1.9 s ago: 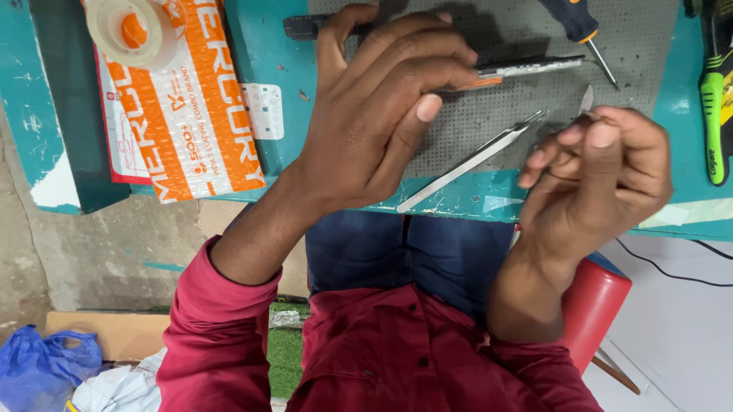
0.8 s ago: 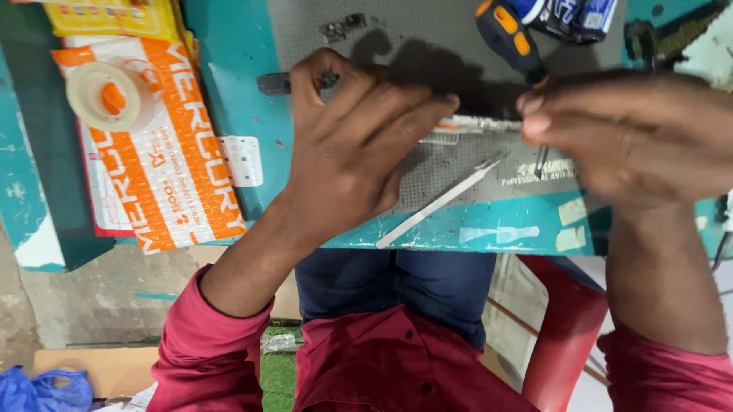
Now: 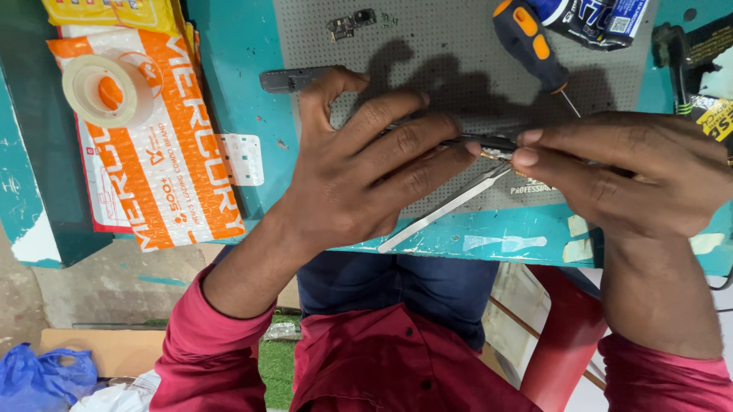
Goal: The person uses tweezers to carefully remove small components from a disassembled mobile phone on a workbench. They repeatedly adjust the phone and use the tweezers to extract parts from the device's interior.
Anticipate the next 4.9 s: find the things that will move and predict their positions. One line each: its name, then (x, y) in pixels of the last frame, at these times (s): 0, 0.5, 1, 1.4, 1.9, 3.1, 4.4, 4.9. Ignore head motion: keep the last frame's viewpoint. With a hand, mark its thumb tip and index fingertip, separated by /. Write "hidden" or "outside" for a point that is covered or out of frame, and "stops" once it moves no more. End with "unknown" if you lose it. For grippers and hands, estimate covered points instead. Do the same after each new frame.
right hand: (511, 169)/(524, 157) (515, 172)/(523, 158) (513, 157)/(520, 154) (519, 158)/(526, 152) (509, 182)/(529, 155) (501, 181)/(521, 169) (490, 178)/(504, 176) (499, 176)/(523, 161)

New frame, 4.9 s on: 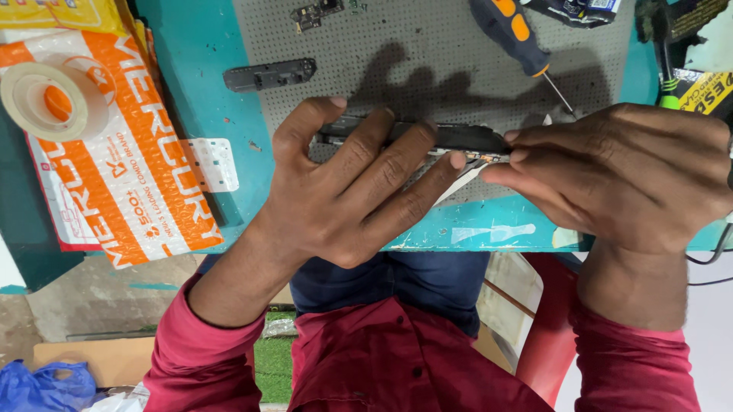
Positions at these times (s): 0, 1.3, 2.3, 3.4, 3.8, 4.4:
left hand: (429, 169)/(451, 154) (419, 174)/(453, 153) (428, 173)/(453, 157) (419, 175)/(443, 161) (415, 173)/(443, 161) (412, 166)/(439, 156)
right hand: (486, 166)/(511, 149) (498, 171)/(505, 157) (486, 171)/(498, 164) (490, 186)/(496, 179) (488, 187)/(500, 177) (493, 183)/(502, 165)

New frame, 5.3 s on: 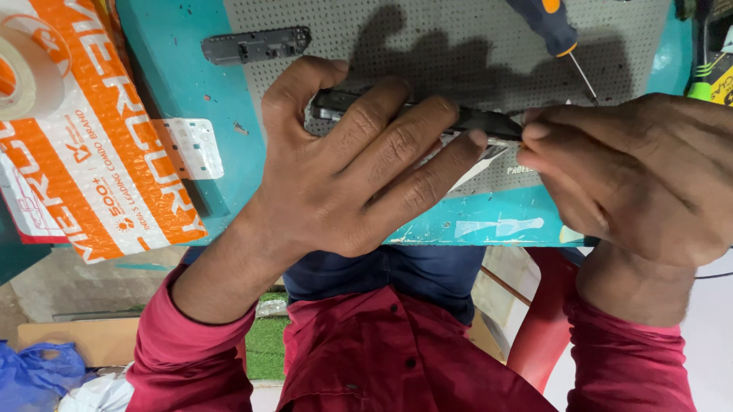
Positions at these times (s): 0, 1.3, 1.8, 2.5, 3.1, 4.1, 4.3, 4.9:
left hand: (427, 159)/(460, 136) (426, 156)/(462, 125) (434, 157)/(462, 127) (438, 160)/(465, 137) (440, 165)/(485, 138) (441, 167)/(480, 138) (441, 167)/(476, 139) (443, 167)/(483, 137)
right hand: (519, 144)/(539, 126) (539, 169)/(530, 161) (532, 169)/(531, 167) (551, 158)/(543, 169) (558, 176)/(548, 167) (542, 185)/(530, 163) (538, 182)/(525, 161) (512, 164)/(508, 152)

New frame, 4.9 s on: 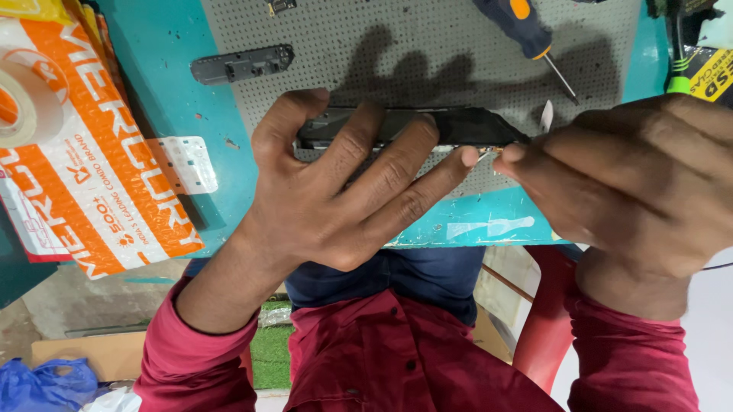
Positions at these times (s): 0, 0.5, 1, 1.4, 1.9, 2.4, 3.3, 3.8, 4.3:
black disassembled phone: (440, 127) (440, 127) (438, 126) (426, 122) (418, 124) (416, 126) (407, 130) stops
left hand: (429, 175)/(463, 146) (428, 178)/(462, 145) (427, 175)/(462, 146) (415, 180)/(459, 148) (412, 176)/(447, 154) (406, 174)/(442, 158) (402, 169)/(427, 158) (397, 172)/(424, 154) (394, 176)/(424, 150)
right hand: (494, 169)/(487, 159) (494, 179)/(503, 174) (489, 159)/(495, 155) (498, 181)/(506, 172) (501, 172)/(500, 167) (500, 179)/(498, 169) (472, 196)/(469, 180) (469, 185)/(465, 179) (464, 169)/(468, 169)

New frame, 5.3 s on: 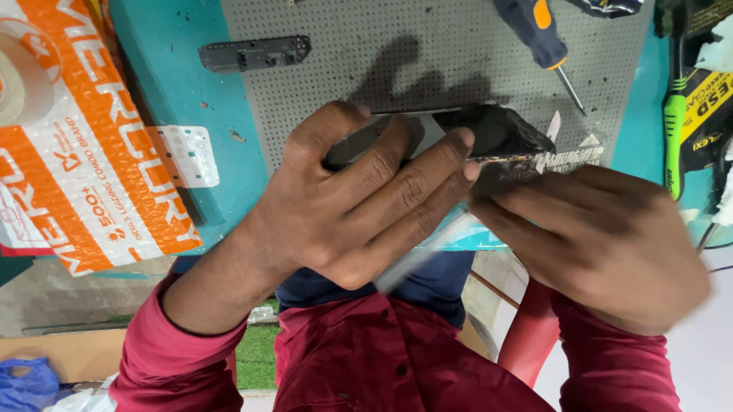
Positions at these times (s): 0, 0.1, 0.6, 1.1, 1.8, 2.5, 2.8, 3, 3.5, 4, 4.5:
metal tweezers: (421, 254) (486, 315) (680, 248) (647, 216) (589, 297) (539, 256) (536, 250) (536, 244) (533, 242) (545, 250) (543, 247)
left hand: (425, 172)/(452, 157) (424, 168)/(452, 157) (427, 161)/(466, 149) (424, 164)/(462, 150) (421, 169)/(454, 156) (421, 168)/(454, 153) (418, 169)/(454, 154) (420, 169)/(453, 154) (420, 161)/(464, 151) (417, 179)/(457, 153) (424, 166)/(457, 154)
right hand: (515, 232)/(494, 209) (545, 268)/(527, 240) (643, 262)/(616, 219) (649, 236)/(624, 188) (553, 302)/(554, 276) (520, 288)/(534, 255) (513, 288)/(530, 256) (519, 285)/(534, 254) (512, 290)/(526, 250) (527, 281)/(548, 253) (522, 292)/(529, 254)

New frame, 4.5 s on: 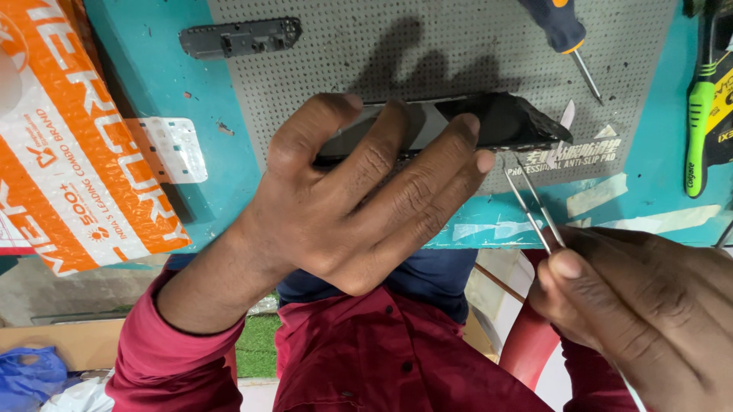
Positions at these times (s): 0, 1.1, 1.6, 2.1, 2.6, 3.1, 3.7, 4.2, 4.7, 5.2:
metal tweezers: (557, 247) (536, 236) (533, 233) (537, 232) (533, 234) (532, 236) (524, 237) (586, 277) (708, 231) (627, 206)
left hand: (427, 160)/(465, 147) (427, 165)/(468, 145) (419, 171)/(473, 144) (427, 175)/(480, 145) (440, 172)/(487, 149) (449, 175)/(477, 160) (461, 172)/(502, 144) (448, 164)/(485, 142) (451, 169)/(494, 147) (454, 169)/(490, 141)
right hand: (533, 294)/(542, 256) (549, 309)/(529, 242) (550, 314)/(529, 242) (563, 299)/(537, 243) (559, 293)/(533, 249) (555, 293)/(533, 251) (548, 282)/(521, 246) (592, 284)/(593, 252) (559, 196)/(580, 160) (518, 182)/(542, 156)

